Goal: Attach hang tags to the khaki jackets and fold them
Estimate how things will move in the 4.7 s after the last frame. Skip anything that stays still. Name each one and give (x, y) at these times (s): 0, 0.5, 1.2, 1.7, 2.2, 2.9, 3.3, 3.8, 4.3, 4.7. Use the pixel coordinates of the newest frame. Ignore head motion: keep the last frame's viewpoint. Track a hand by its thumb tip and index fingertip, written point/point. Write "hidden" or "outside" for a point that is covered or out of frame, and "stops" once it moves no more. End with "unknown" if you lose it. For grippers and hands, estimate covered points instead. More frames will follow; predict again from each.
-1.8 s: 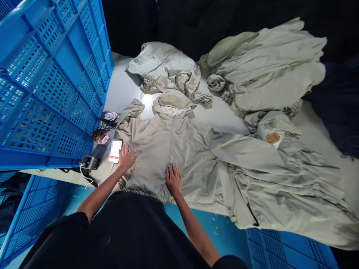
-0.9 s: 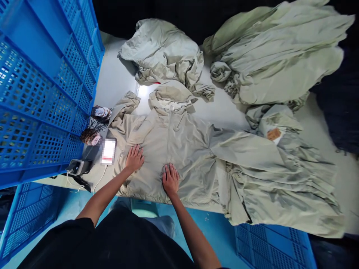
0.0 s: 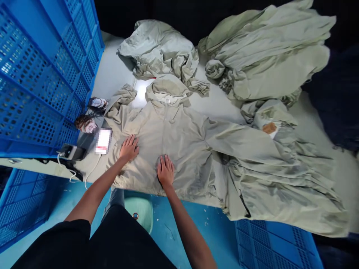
printed hang tag with string: hidden hidden hidden hidden hidden hidden (90, 133) (116, 129) (153, 142) (162, 146)
left hand: (138, 147)/(138, 138) (135, 152)/(136, 144) (129, 159)/(128, 150) (134, 141)/(133, 132) (135, 140)/(134, 132) (94, 136)/(87, 131) (88, 131)/(90, 132) (108, 132)/(108, 131) (152, 132)/(152, 131) (163, 138)/(162, 138)
right hand: (160, 164)/(161, 156) (163, 165)/(164, 156) (178, 159)/(179, 152) (132, 117)/(132, 115) (97, 108)/(100, 101) (100, 129)/(99, 129) (109, 130)/(108, 128) (128, 126)/(125, 126) (158, 127)/(152, 130) (166, 131)/(164, 134)

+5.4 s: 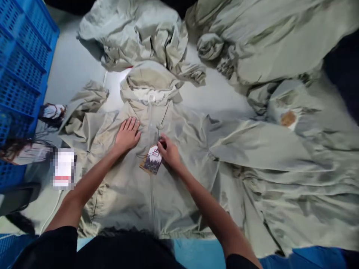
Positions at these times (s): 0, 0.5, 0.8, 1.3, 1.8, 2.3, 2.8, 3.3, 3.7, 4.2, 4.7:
khaki hooded jacket: (151, 158) (151, 158) (151, 158) (150, 168) (151, 182) (150, 185) (150, 182) (150, 183) (150, 185) stops
printed hang tag with string: (152, 160) (155, 185) (157, 188) (155, 172) (153, 173) (153, 179) (154, 179) (146, 174) (146, 174) (145, 176) (145, 166)
left hand: (141, 133)/(141, 121) (141, 164)/(140, 151) (143, 161)/(143, 156) (150, 134)/(150, 131) (149, 151)/(150, 149) (143, 159)/(149, 160) (145, 151)/(146, 149) (145, 153)/(147, 150) (144, 155)/(150, 152) (140, 153)/(147, 147) (142, 157)/(149, 148)
right hand: (158, 144)/(160, 134) (164, 173)/(164, 162) (164, 175)/(163, 163) (156, 154)/(154, 152) (161, 157)/(158, 155) (153, 156)/(150, 155) (150, 156)/(150, 160) (149, 153)/(149, 156) (148, 154)/(148, 156) (143, 169)/(144, 169) (145, 153)/(148, 153)

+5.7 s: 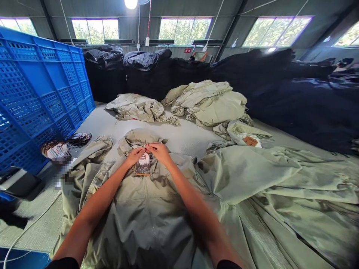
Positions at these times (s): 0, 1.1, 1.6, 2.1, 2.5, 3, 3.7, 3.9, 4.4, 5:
printed hang tag with string: (143, 164) (143, 166) (142, 166) (142, 168) (139, 171) (139, 174) stops
left hand: (146, 149)/(149, 151) (146, 149)/(148, 151) (147, 151)/(149, 153) (147, 152)/(150, 154) (145, 155)/(146, 159) (147, 158)/(148, 162) (146, 154)/(149, 154) (145, 154)/(148, 152) (149, 161)/(151, 159) (147, 156)/(149, 160)
right hand: (146, 146)/(145, 149) (148, 143)/(148, 145) (153, 141)/(152, 143) (151, 142)/(151, 147) (153, 152)/(150, 147) (153, 158)/(149, 155) (150, 158)/(149, 160) (151, 158)/(149, 160) (151, 160)/(151, 163) (149, 159)/(147, 157)

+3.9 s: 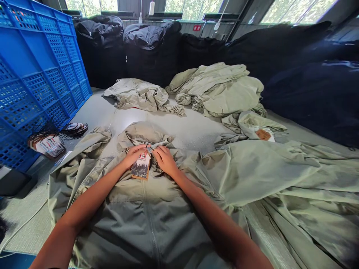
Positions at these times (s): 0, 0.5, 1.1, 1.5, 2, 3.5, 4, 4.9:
left hand: (147, 149)/(151, 146) (152, 156)/(154, 154) (149, 151)/(151, 154) (150, 151)/(150, 156) (150, 151)/(150, 154) (151, 153)/(151, 153) stops

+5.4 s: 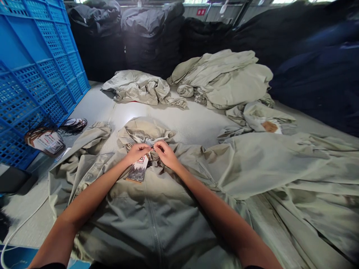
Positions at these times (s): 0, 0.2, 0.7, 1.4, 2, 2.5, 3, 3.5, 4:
khaki hooded jacket: (146, 193) (146, 193) (146, 194) (146, 194) (146, 195) (146, 193) (146, 186) (149, 174) (148, 158)
printed hang tag with string: (138, 168) (137, 169) (137, 170) (138, 170) (137, 169) (137, 169) (138, 133) stops
left hand: (153, 148)/(150, 153) (153, 149)/(151, 152) (153, 148)/(152, 151) (152, 148)/(151, 151) (154, 148)/(150, 153) (154, 149)/(151, 152) (138, 137)/(139, 132) (131, 127)/(129, 122) (127, 131)/(125, 124)
right hand: (154, 146)/(154, 148) (154, 147)/(154, 149) (153, 147)/(154, 149) (155, 147)/(154, 146) (157, 144)/(156, 146) (154, 147)/(154, 148) (163, 142)/(163, 137) (164, 133)/(166, 129) (174, 141)/(172, 136)

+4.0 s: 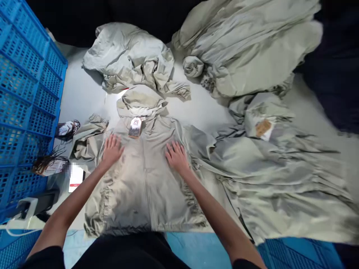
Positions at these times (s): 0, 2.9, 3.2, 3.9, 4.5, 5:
khaki hooded jacket: (144, 166) (197, 204) (176, 187) (153, 168) (148, 167) (144, 167)
left hand: (123, 144)/(120, 134) (185, 175)/(194, 161) unknown
right hand: (167, 150)/(167, 142) (230, 170)/(215, 160) (158, 184)/(150, 176) (180, 146)/(180, 137) (177, 148)/(176, 140) (148, 146)/(143, 144)

